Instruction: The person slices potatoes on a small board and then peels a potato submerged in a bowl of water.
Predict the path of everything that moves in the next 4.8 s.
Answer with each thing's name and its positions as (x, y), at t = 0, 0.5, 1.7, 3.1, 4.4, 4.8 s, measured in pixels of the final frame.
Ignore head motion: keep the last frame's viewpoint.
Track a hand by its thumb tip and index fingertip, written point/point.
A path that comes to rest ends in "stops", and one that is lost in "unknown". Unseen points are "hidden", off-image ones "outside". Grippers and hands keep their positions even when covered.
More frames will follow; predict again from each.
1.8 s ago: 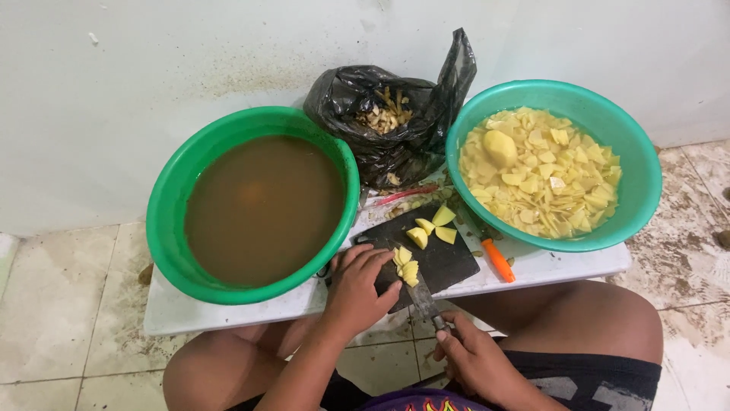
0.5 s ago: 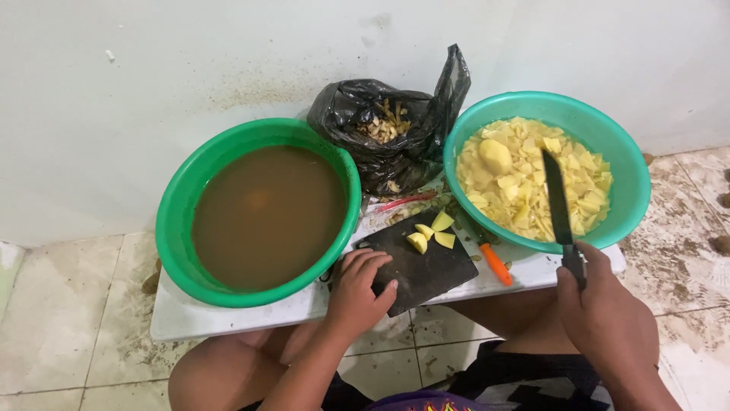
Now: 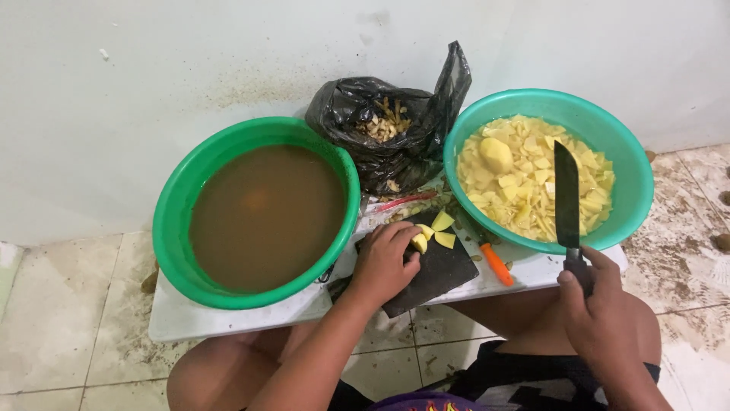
black-handled kitchen knife: (568, 213) (546, 224) (433, 302) (432, 308) (440, 313) (438, 312)
peeled potato wedge: (419, 242) (420, 240) (392, 269) stops
left hand: (413, 257)/(419, 231) (412, 247)/(421, 233) (387, 279)/(388, 273) stops
right hand: (565, 281)/(586, 253) (549, 296)/(564, 260) (464, 363)/(465, 327) (462, 364)/(459, 330) (476, 377)/(476, 342) (475, 380)/(473, 345)

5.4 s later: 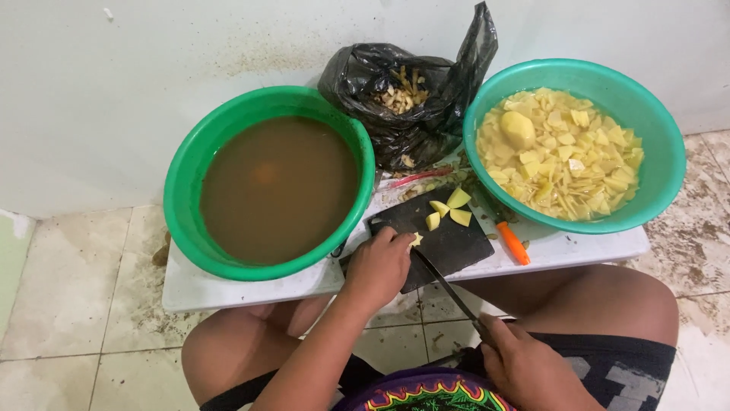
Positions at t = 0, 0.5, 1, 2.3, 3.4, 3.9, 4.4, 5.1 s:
right hand: (489, 356)/(487, 321) (489, 354)/(490, 318) (488, 355)/(489, 322) (494, 361)/(493, 327) (483, 348)/(483, 319) (473, 341)/(474, 310) (497, 359)/(495, 327) (486, 351)/(488, 319)

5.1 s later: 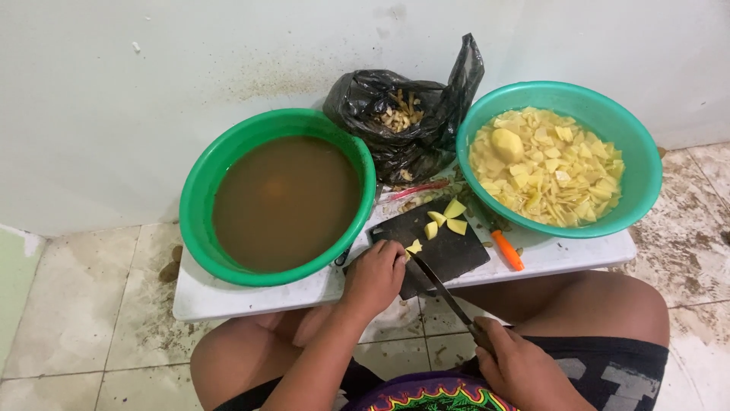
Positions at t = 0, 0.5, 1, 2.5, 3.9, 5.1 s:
right hand: (482, 358)/(483, 328) (469, 349)/(469, 324) (483, 359)/(484, 337) (470, 348)/(473, 326) (475, 351)/(476, 315) (467, 348)/(469, 324)

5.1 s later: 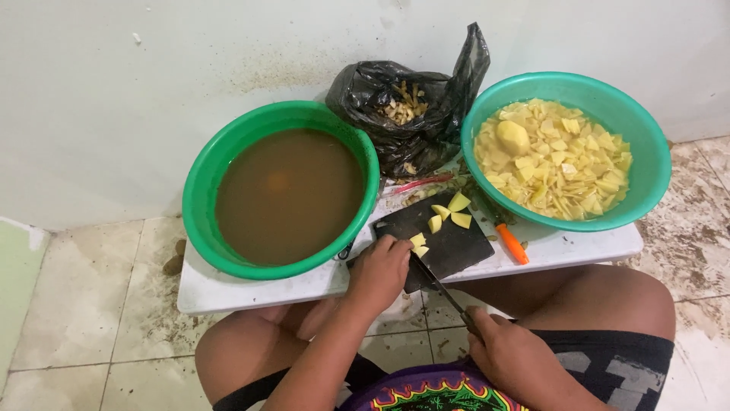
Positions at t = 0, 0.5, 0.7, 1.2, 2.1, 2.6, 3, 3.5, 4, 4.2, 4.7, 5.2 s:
black-handled kitchen knife: (441, 292) (454, 295) (451, 294) (450, 295) (448, 296) (454, 299) (450, 292) (449, 295) (440, 291) (443, 293) (443, 294) (456, 301)
right hand: (472, 341)/(474, 317) (491, 354)/(489, 318) (487, 353)/(485, 318) (487, 353)/(484, 321) (478, 349)/(478, 318) (487, 351)/(488, 325) (487, 351)/(486, 319) (483, 350)/(480, 320) (469, 341)/(471, 313) (476, 347)/(475, 319) (473, 342)/(474, 315) (496, 355)/(492, 325)

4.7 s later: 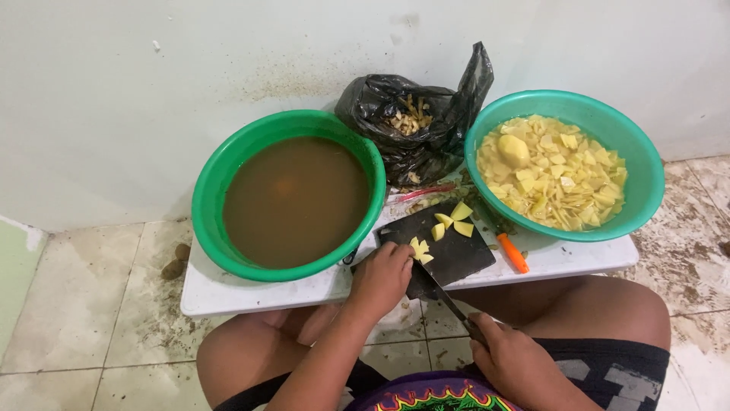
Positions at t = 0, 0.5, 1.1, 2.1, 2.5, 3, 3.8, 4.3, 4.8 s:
right hand: (476, 349)/(475, 322) (498, 362)/(493, 332) (486, 357)/(482, 327) (473, 348)/(473, 326) (479, 355)/(476, 328) (490, 359)/(487, 328) (486, 359)/(485, 330) (479, 354)/(478, 327) (473, 349)/(472, 324)

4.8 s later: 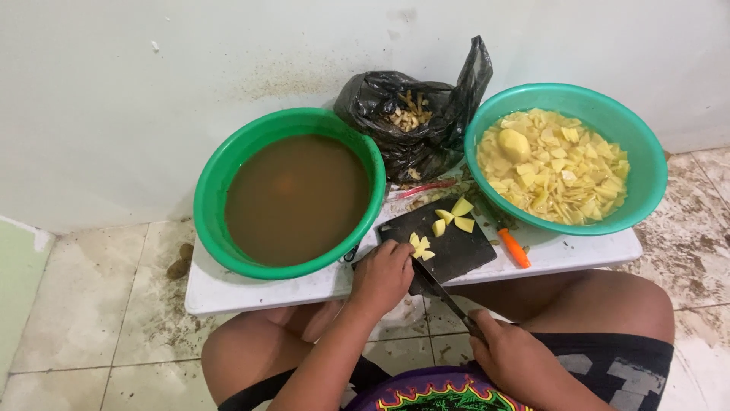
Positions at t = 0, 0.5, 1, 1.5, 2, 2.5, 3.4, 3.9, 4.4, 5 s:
black-handled kitchen knife: (445, 298) (462, 306) (455, 299) (444, 295) (445, 298) (460, 305) (453, 302) (445, 298) (449, 302) (466, 291)
left hand: (406, 261)/(409, 250) (406, 263)/(406, 257) (406, 262)/(404, 261) (406, 263)/(403, 261) (407, 264)/(411, 251) (406, 262)/(404, 259) (406, 264)/(404, 261) (405, 266)/(404, 265) (405, 266)/(402, 266) (404, 261)/(414, 234)
right hand: (474, 345)/(474, 320) (502, 362)/(498, 336) (489, 353)/(487, 324) (475, 345)/(474, 318) (474, 345)/(475, 321) (498, 360)/(497, 339) (486, 354)/(485, 325) (478, 350)/(476, 322) (482, 352)/(483, 331) (493, 336)/(491, 318)

